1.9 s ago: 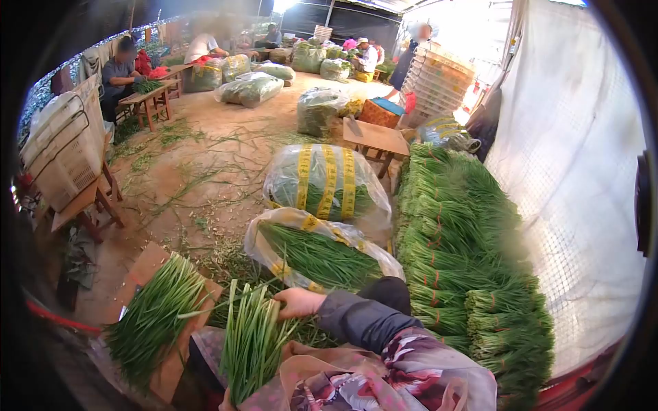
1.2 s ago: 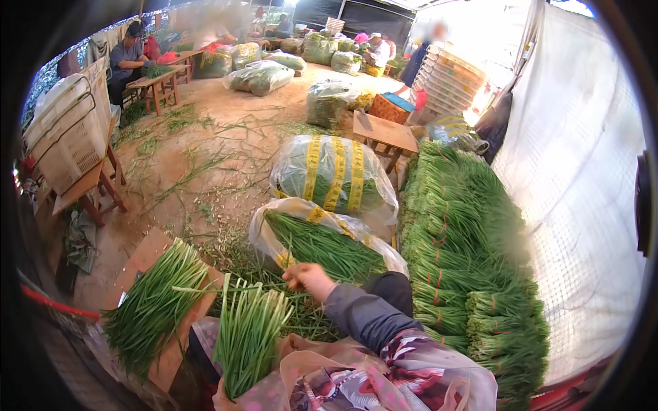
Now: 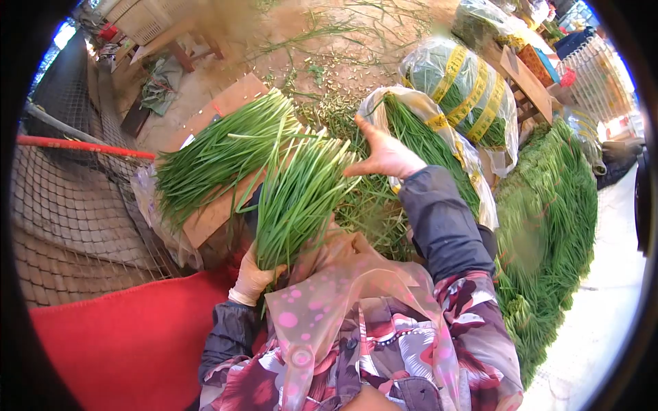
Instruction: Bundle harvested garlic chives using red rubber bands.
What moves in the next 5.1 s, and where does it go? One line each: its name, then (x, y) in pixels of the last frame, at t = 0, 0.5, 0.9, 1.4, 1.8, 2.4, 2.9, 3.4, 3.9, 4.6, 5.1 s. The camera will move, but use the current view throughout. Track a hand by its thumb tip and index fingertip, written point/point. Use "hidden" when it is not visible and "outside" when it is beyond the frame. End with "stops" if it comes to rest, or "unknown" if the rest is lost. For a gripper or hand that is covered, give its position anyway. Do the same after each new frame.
bunch of garlic chives: (295, 200) (295, 202) (305, 213) (307, 218) (303, 221) (303, 223) (308, 226) (280, 215) (288, 215) (278, 217) (280, 220)
left hand: (285, 270)/(277, 236) (282, 269)/(273, 240) (281, 269)/(274, 240) (277, 281)/(270, 249) (272, 283)/(264, 251) (275, 283)/(266, 252) (274, 282)/(266, 250) (260, 294)/(269, 274) (271, 291)/(282, 276) (264, 295)/(277, 289) (265, 295)/(275, 274)
right hand: (343, 179)/(351, 127) (406, 104)/(400, 107) (340, 137)/(338, 144) (341, 161)/(336, 146) (355, 149)/(359, 146) (337, 165)/(337, 155) (331, 171)/(333, 168) (390, 173)/(395, 162) (343, 161)/(347, 157) (312, 178)/(317, 176) (392, 170)/(393, 161)

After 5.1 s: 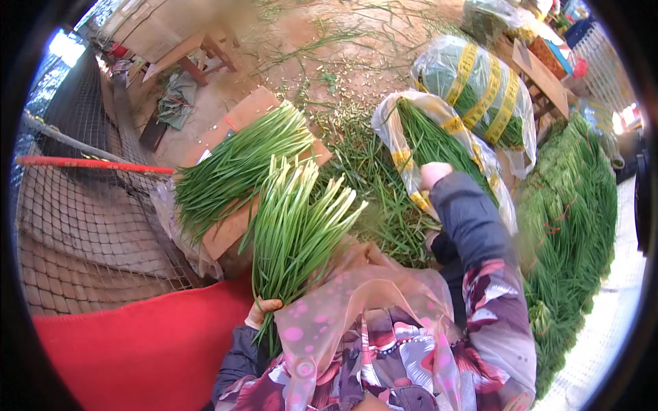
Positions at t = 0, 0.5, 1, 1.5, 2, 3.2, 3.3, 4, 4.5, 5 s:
bunch of garlic chives: (293, 231) (306, 232) (315, 224) (301, 245) (303, 235) stops
left hand: (278, 305)/(288, 284) (290, 303)/(296, 279) (294, 295)/(298, 272) (285, 305)/(291, 282) (283, 307)/(296, 286) (287, 309)/(301, 301) (288, 310)/(302, 300) (287, 308)/(296, 291) (289, 309)/(295, 289) (292, 308)/(297, 286)
right hand: (406, 178)/(408, 169) (334, 201)/(334, 173) (323, 202)/(316, 184) (399, 168)/(397, 160) (388, 223)/(391, 200) (357, 205)/(354, 193) (357, 201)/(359, 199) (397, 188)/(399, 186) (360, 209)/(358, 215) (423, 204)/(417, 212)

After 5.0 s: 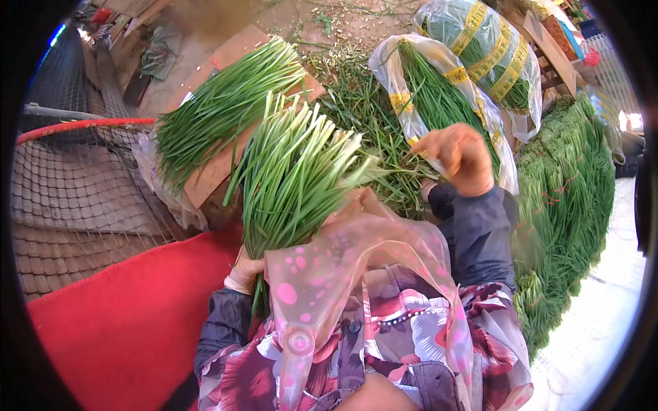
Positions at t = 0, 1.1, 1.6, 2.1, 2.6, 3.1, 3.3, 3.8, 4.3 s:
bunch of garlic chives: (292, 177) (278, 179) (275, 179) (279, 180) (279, 176) (280, 179) stops
left hand: (278, 258)/(283, 233) (261, 255)/(259, 236) (263, 255)/(263, 235) (266, 257)/(264, 236) (266, 254)/(266, 232) (269, 256)/(268, 230) (271, 255)/(270, 228) (266, 257)/(264, 237) (262, 259)/(260, 231)
right hand: (432, 137)/(423, 147) (375, 131)/(379, 135) (340, 169)/(335, 157) (362, 150)/(356, 149) (367, 148)/(368, 156) (403, 128)/(405, 129) (397, 165)/(399, 152) (370, 106)/(370, 100) (469, 102)/(468, 100)

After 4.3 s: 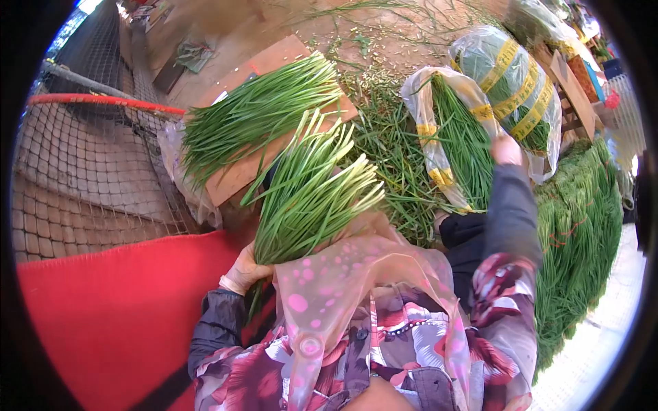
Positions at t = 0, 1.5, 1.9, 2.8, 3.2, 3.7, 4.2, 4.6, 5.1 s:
bunch of garlic chives: (306, 195) (303, 222) (276, 199) (218, 153) (195, 170) (207, 110) (262, 89) (261, 94) hidden
left hand: (278, 267)/(279, 239) (242, 242)/(256, 208) (182, 243)/(169, 231) (220, 155)/(234, 125) (168, 171)/(170, 149) (160, 119)/(166, 103) (239, 97)/(246, 95) (241, 116)/(250, 112) (290, 113)/(271, 61)
right hand: (491, 142)/(491, 139) (353, 202)/(340, 127) (327, 254)/(339, 182) (305, 220)/(278, 156) (262, 101)/(280, 95) (344, 113)/(362, 104) (400, 151)/(406, 147) (300, 116)/(302, 113) (334, 100)/(341, 94)

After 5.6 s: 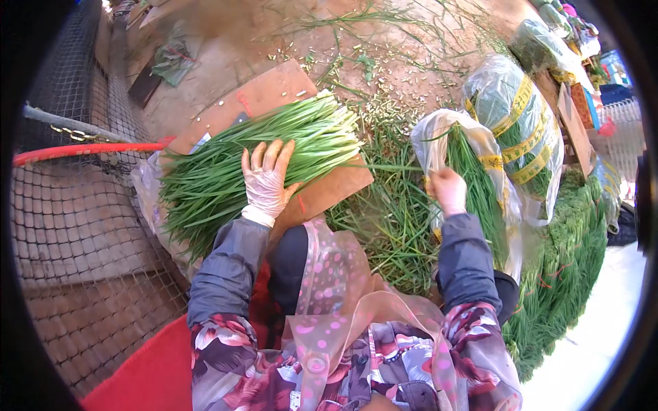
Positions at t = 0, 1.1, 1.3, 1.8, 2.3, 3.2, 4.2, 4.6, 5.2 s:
bunch of garlic chives: hidden hidden hidden hidden hidden hidden (483, 212) (479, 213) (517, 209)
left hand: (297, 186)/(292, 144) (295, 186)/(291, 145) (296, 177)/(283, 133) (300, 178)/(286, 128) (327, 258)/(310, 239) (315, 237)/(315, 215) (453, 194)/(458, 188) (450, 193)/(453, 190) (448, 194)/(448, 194)
right hand: (433, 187)/(436, 192) (319, 107)/(329, 109) (373, 83)/(376, 89) (454, 263)/(462, 246) (465, 178)/(482, 158) (447, 192)/(463, 168) (497, 248)/(513, 236) (498, 248)/(513, 231) (522, 245)/(520, 232)

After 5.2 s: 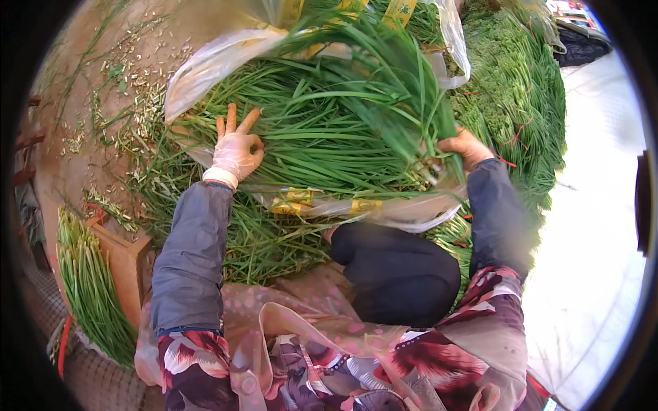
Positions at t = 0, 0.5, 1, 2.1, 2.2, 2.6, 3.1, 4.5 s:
bunch of garlic chives: (393, 92) (347, 122) (426, 128) (419, 145) (407, 106) (355, 335) (147, 376) (189, 361)
left hand: (257, 151)/(257, 150) (296, 164)/(301, 136) (314, 181)/(298, 135) (353, 210)/(359, 144) (359, 253)/(364, 184) outside outside outside
right hand: (430, 149)/(420, 124) (386, 173)/(412, 135) (472, 218)/(457, 192) (335, 317)/(372, 207) (345, 279)/(379, 183) outside outside (548, 102)/(532, 88)

